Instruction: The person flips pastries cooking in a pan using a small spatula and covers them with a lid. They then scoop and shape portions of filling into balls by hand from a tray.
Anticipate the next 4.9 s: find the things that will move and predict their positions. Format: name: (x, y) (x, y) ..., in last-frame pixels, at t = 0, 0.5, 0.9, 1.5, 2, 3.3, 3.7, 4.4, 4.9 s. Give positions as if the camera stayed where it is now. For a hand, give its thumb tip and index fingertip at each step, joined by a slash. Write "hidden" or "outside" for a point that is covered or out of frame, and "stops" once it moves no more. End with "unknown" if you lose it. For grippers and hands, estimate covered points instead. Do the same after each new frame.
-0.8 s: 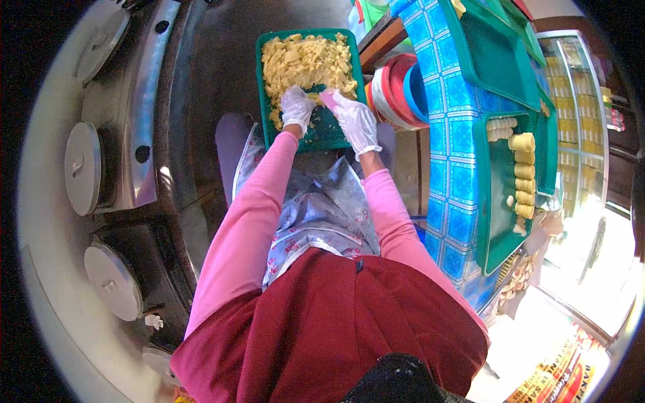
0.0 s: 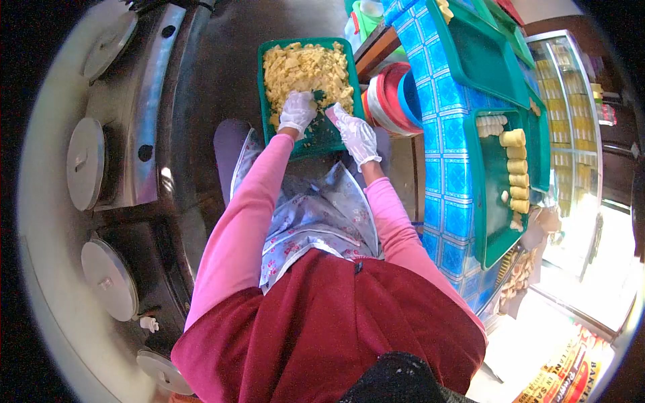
pink plastic spatula: (336, 118) (310, 112) (326, 119) (326, 125) (349, 133) (349, 133) (349, 133) (332, 127) (308, 115)
small portion of yellow filling: hidden hidden (308, 110) (306, 110) (303, 110) (466, 34) (451, 30) hidden hidden
left hand: (314, 112)/(311, 97) (308, 118)/(299, 99) (307, 116)/(306, 100) (303, 116)/(303, 99) (304, 114)/(300, 109) (305, 121)/(299, 111) (304, 119)/(298, 109) (324, 106)/(322, 99) (309, 111)/(300, 99)
right hand: (342, 120)/(337, 107) (312, 122)/(306, 106) (328, 122)/(326, 113) (325, 126)/(325, 121) (307, 109)/(307, 108) (462, 23)/(468, 22) (460, 25)/(464, 27) (336, 132)/(338, 130) (314, 113)/(310, 113)

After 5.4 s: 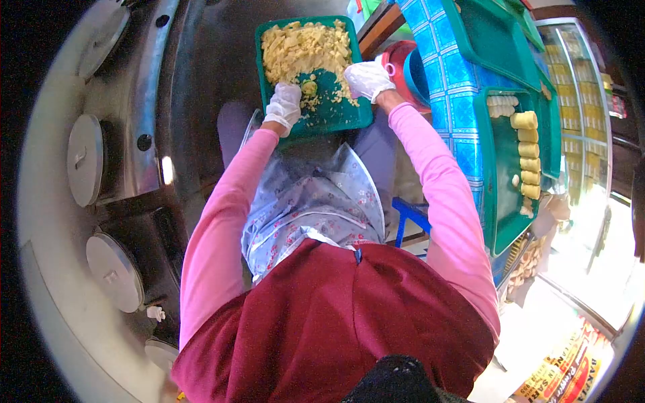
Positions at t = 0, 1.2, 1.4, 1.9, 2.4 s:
pink plastic spatula: (353, 75) (333, 95) (328, 105) (315, 88) (309, 97)
left hand: (292, 102)/(294, 97) (310, 114)/(298, 98) (317, 109)/(307, 104) (308, 87)/(299, 85) (308, 93)/(297, 79)
right hand: (353, 82)/(356, 81) (334, 94)/(334, 93) (323, 108)/(323, 104) (319, 87)/(319, 81) (313, 97)/(314, 90)

